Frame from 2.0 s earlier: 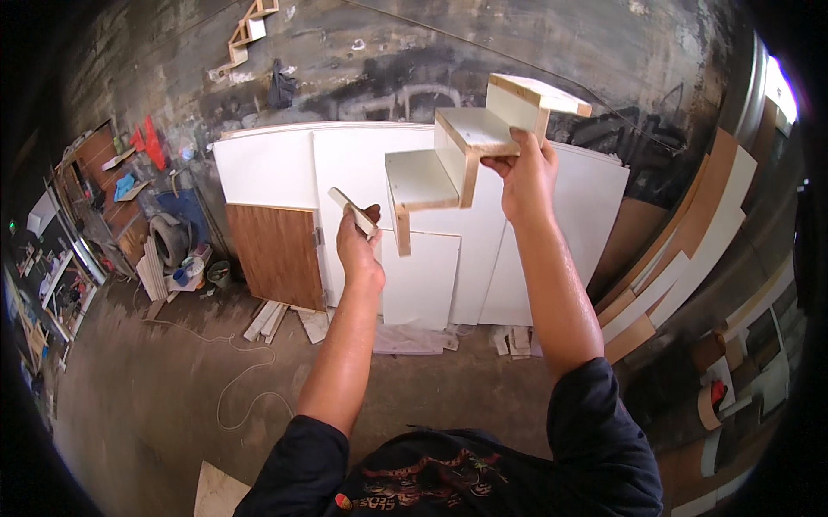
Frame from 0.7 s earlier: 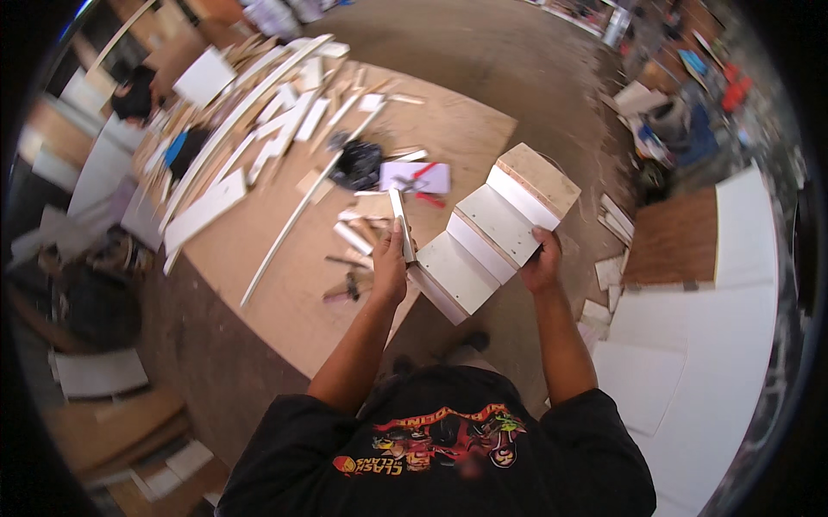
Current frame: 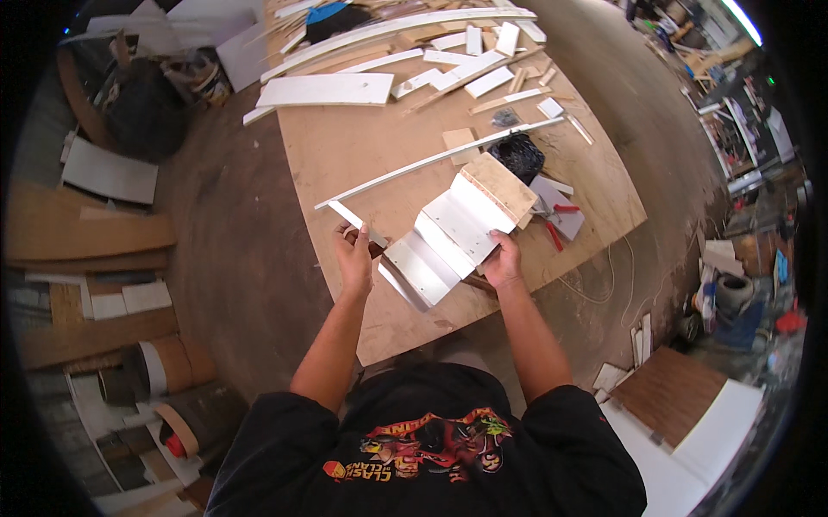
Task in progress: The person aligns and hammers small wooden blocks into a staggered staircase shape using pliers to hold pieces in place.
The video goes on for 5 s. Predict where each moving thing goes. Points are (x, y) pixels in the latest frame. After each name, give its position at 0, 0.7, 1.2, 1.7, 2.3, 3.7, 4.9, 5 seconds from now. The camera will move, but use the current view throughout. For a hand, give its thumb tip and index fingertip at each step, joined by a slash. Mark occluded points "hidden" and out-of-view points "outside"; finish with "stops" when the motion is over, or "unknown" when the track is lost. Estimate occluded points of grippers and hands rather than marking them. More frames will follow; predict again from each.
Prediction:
wooden staircase assembly: (455, 230) (372, 228) (380, 243) (380, 237) (375, 239) (355, 241) stops
small white wooden board: (358, 224) (330, 282) (365, 281) (372, 264) (433, 252) (402, 223) (411, 220) (410, 221)
left hand: (364, 225)/(355, 223) (341, 284)/(331, 280) (376, 283)/(364, 281) (380, 271)/(371, 269) (394, 276)/(396, 244) (416, 239)/(400, 232) (425, 227)/(413, 242) (425, 228)/(413, 243)
right hand: (493, 232)/(488, 216) (391, 209)/(382, 210) (385, 229)/(388, 230) (400, 290)/(402, 277) (436, 285)/(433, 283) (427, 241)/(426, 244) (422, 246)/(430, 245) (422, 246)/(431, 246)

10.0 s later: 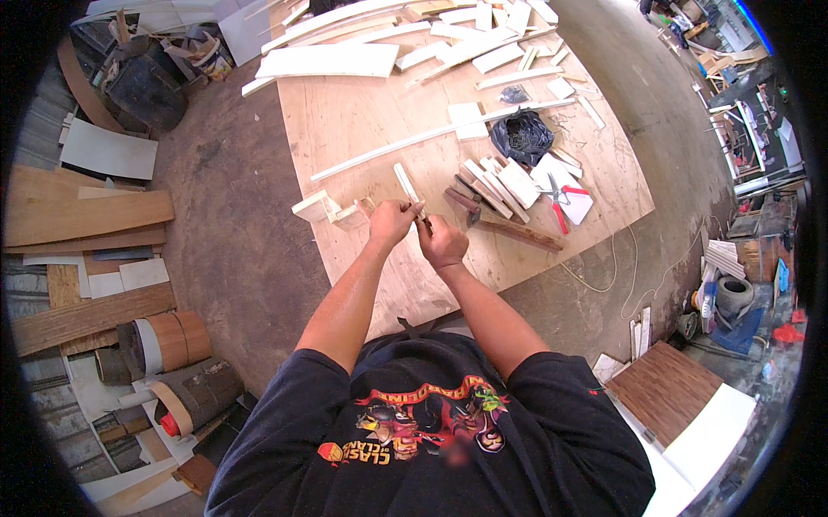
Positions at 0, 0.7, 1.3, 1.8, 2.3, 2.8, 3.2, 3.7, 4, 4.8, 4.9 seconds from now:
small white wooden board: (410, 191) (409, 191) (409, 192) (458, 165) (510, 177) (518, 175) (508, 191) (503, 189) (521, 188) (502, 386) (496, 421)
red-handled shears: (559, 198) (559, 198) (559, 198) (559, 198) (559, 198) (559, 198) (559, 198) (548, 201) (558, 176) (568, 355) (562, 377)
left hand: (423, 201)/(412, 217) (423, 202)/(411, 216) (421, 203)/(410, 217) (467, 189)/(459, 192) (522, 187)/(519, 197) (523, 184)/(529, 191) (516, 196)/(516, 201) (519, 193)/(508, 196) (540, 190)/(522, 188) (490, 408)/(505, 375) (484, 444)/(499, 409)
right hand: (419, 220)/(429, 225) (419, 219)/(429, 225) (418, 219)/(429, 226) (465, 204)/(473, 201) (524, 207)/(529, 198) (531, 200)/(535, 190) (524, 211)/(529, 202) (551, 223)/(559, 199) (554, 200)/(553, 196) (566, 354)/(570, 334) (563, 371)/(568, 355)

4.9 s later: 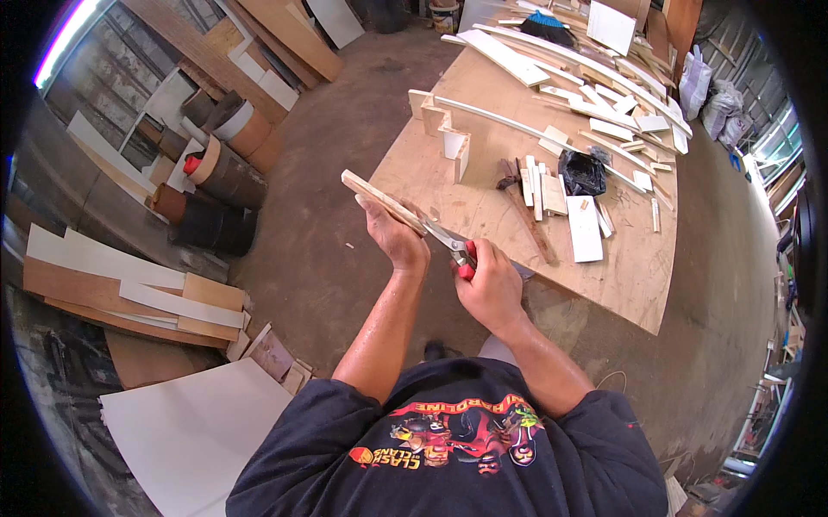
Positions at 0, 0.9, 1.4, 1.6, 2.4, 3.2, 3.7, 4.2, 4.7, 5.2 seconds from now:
small white wooden board: (383, 202) (367, 209) (375, 203) (369, 201) (391, 208) (415, 206) (479, 193) (497, 181) (498, 180) (501, 172)
red-handled shears: (453, 244) (433, 254) (439, 245) (439, 247) (452, 251) (464, 248) (511, 223) (533, 204) (534, 196) (535, 191)
left hand: (360, 202)/(393, 203) (341, 210)/(375, 208) (352, 202)/(383, 202) (348, 200)/(380, 202) (368, 206)/(395, 207) (399, 204)/(425, 207) (468, 187)/(483, 196) (480, 167)/(492, 170) (482, 166)/(488, 167) (486, 159)/(493, 159)
right hand: (460, 264)/(474, 250) (448, 276)/(463, 255) (448, 274)/(465, 258) (450, 269)/(466, 249) (459, 275)/(477, 257) (468, 271)/(488, 258) (512, 241)/(527, 237) (536, 221)/(547, 213) (535, 210)/(548, 205) (538, 204)/(551, 201)

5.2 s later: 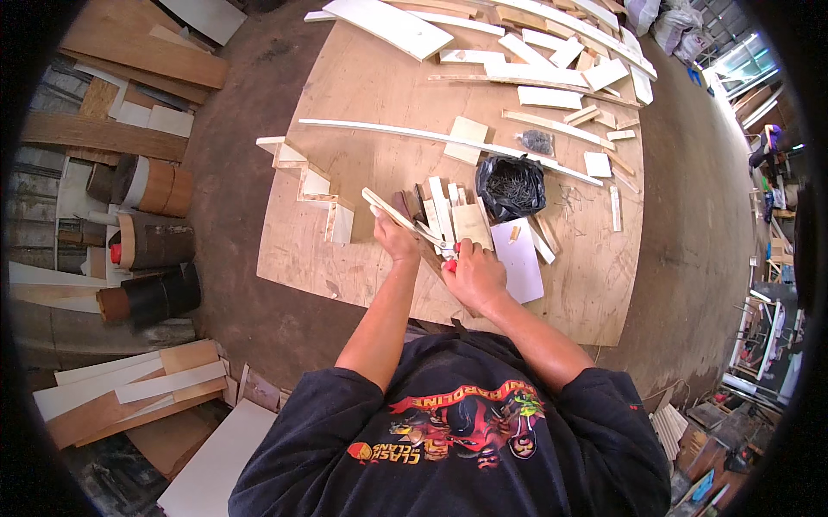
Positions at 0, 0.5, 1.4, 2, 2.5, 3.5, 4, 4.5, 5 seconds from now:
small white wooden board: (399, 217) (404, 216) (404, 218) (407, 214) (409, 212) (407, 211) (414, 211) (416, 213) (423, 210)
left hand: (373, 209)/(386, 198) (378, 209)/(395, 198) (387, 212)/(398, 197) (391, 207)/(401, 197) (389, 206)/(405, 200) (392, 205)/(410, 200) (396, 208)/(416, 204) (402, 209)/(422, 210) (410, 207)/(428, 206)

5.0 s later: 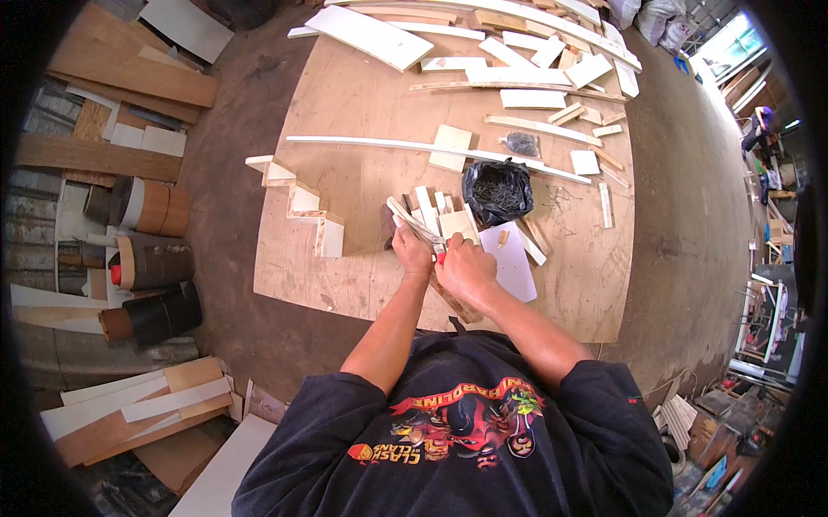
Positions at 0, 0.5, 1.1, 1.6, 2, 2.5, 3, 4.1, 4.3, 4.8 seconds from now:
small white wooden board: (410, 221) (408, 221) (412, 221) (413, 222) (417, 219) (419, 219) (429, 213) (419, 243) (421, 211) (396, 207)
red-handled shears: (437, 243) (435, 244) (437, 244) (437, 244) (439, 242) (443, 237) (446, 238) (461, 210) (470, 197) (463, 245)
left hand: (397, 218)/(416, 216) (398, 221)/(413, 219) (399, 220)/(417, 216) (398, 219)/(418, 216) (407, 219)/(424, 220) (410, 220)/(426, 219) (421, 220)/(434, 221) (421, 213)/(433, 250) (370, 204)/(423, 203) (349, 189)/(382, 195)
right hand: (442, 260)/(461, 248) (440, 259)/(458, 249) (443, 260)/(459, 246) (443, 258)/(460, 247) (444, 258)/(461, 247) (449, 253)/(464, 243) (451, 256)/(465, 248) (451, 233)/(456, 228) (452, 217)/(458, 219) (465, 264)/(478, 250)

